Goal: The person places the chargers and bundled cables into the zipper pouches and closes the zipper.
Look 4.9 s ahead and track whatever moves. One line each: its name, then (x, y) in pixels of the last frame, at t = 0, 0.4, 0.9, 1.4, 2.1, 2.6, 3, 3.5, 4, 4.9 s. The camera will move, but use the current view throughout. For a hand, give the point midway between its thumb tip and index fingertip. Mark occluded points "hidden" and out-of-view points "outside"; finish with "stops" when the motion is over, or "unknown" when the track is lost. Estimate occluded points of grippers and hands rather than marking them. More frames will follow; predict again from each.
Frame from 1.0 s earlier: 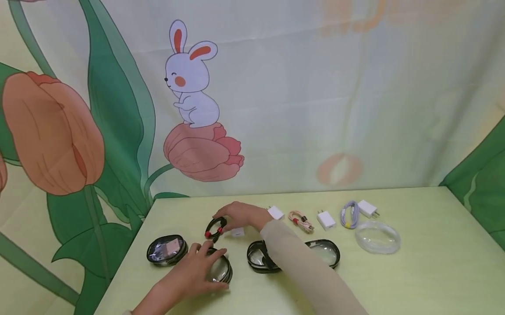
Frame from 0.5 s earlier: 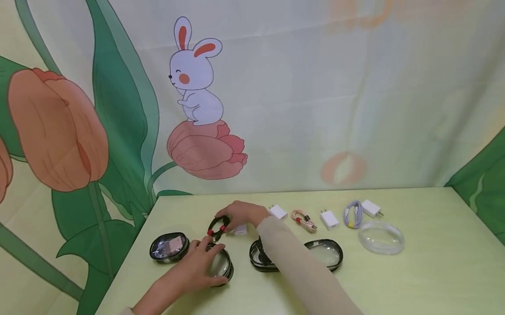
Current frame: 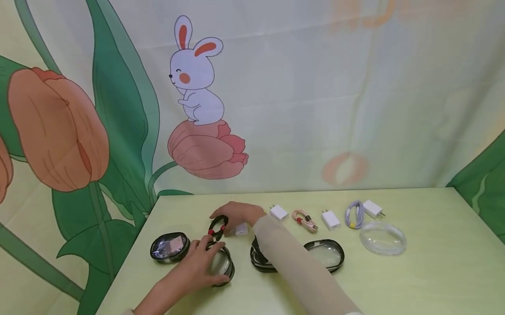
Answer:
black coiled cable with red ties: (218, 227) (218, 226) (217, 225) (217, 217) (222, 215) (223, 225) (223, 235) (222, 244) (221, 247) (219, 250)
clear oval pouch with black zipper: (220, 264) (221, 260) (218, 257) (215, 255) (213, 254) (214, 252) stops
left hand: (226, 249) (225, 244) (222, 242) (220, 240) (220, 237) (218, 235) (216, 236) (219, 236) stops
right hand: (216, 219) (216, 219) (217, 219) (219, 214) (223, 209) (224, 219) (221, 230) (220, 232) (221, 230) (224, 236)

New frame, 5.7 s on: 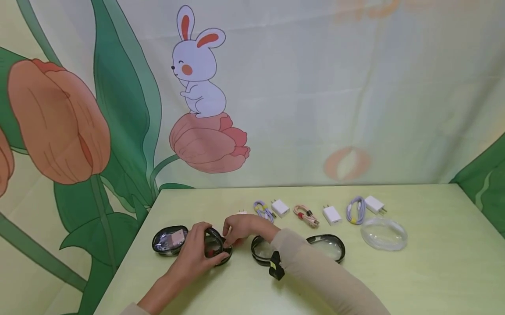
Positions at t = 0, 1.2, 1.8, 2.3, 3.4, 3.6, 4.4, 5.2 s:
white charger: (242, 221) (242, 221) (236, 220) (235, 219) (237, 216) (236, 215) (233, 214) (227, 222)
right hand: (222, 232) (236, 212) (232, 215) (231, 214) (234, 212) (234, 212) (230, 210) (226, 217)

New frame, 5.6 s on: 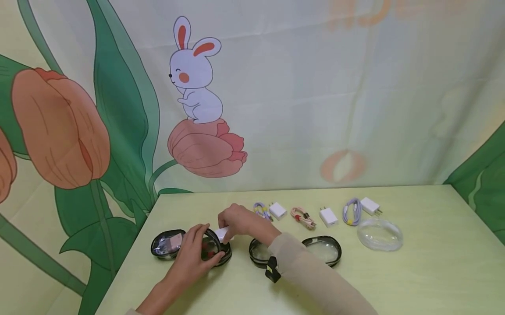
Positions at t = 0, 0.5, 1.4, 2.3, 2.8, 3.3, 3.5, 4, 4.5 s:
white charger: (223, 234) (219, 239) (213, 246) (219, 247) hidden hidden hidden hidden (216, 233)
clear oval pouch with black zipper: (214, 249) (214, 248) (216, 249) (219, 252) (226, 252) (223, 244) (217, 237) stops
left hand: (215, 229) (214, 230) (216, 234) (217, 245) (227, 245) (224, 236) (218, 231) stops
right hand: (221, 228) (217, 232) (216, 230) (218, 218) (222, 216) (226, 218) (231, 226) (225, 230) (226, 232)

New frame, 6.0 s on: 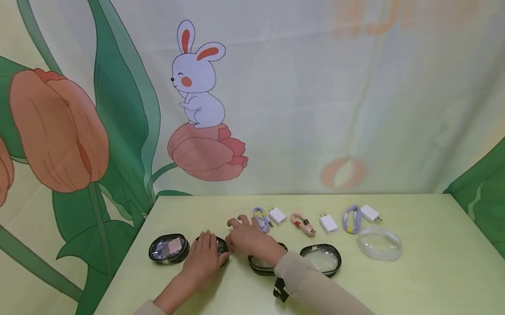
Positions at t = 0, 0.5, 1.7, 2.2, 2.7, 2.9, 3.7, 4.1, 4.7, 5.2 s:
left hand: (218, 234) (218, 243) (216, 242) (217, 247) (215, 236) (216, 236) (217, 242) (225, 235) (224, 240) (221, 235)

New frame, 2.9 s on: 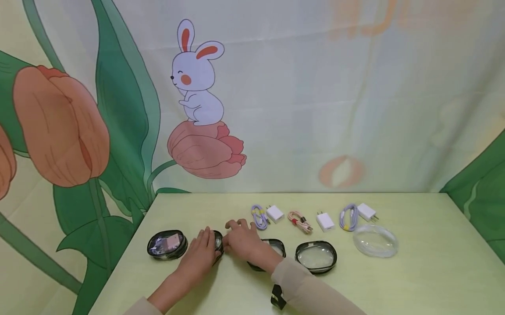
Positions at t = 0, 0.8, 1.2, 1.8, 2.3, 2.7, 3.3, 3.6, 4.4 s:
left hand: (214, 233) (215, 239) (223, 232) (222, 237) (219, 232) (218, 234) (215, 236) (217, 235) (260, 242)
right hand: (223, 239) (229, 233) (228, 240) (227, 231) (224, 239) (224, 238) (243, 224) (262, 218) (280, 211)

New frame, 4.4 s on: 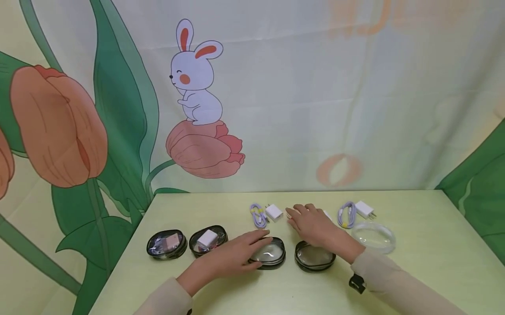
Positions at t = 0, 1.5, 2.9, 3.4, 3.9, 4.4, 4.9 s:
clear oval pouch with black zipper: (266, 252) (261, 252) (256, 252) (255, 249) (248, 251) (253, 251) (253, 251)
purple coiled cable with yellow ties: (258, 215) (258, 215) (258, 215) (258, 216) (250, 213) stops
right hand: (279, 209) (275, 209) (266, 206) (255, 204) (247, 214) (250, 211) (249, 209)

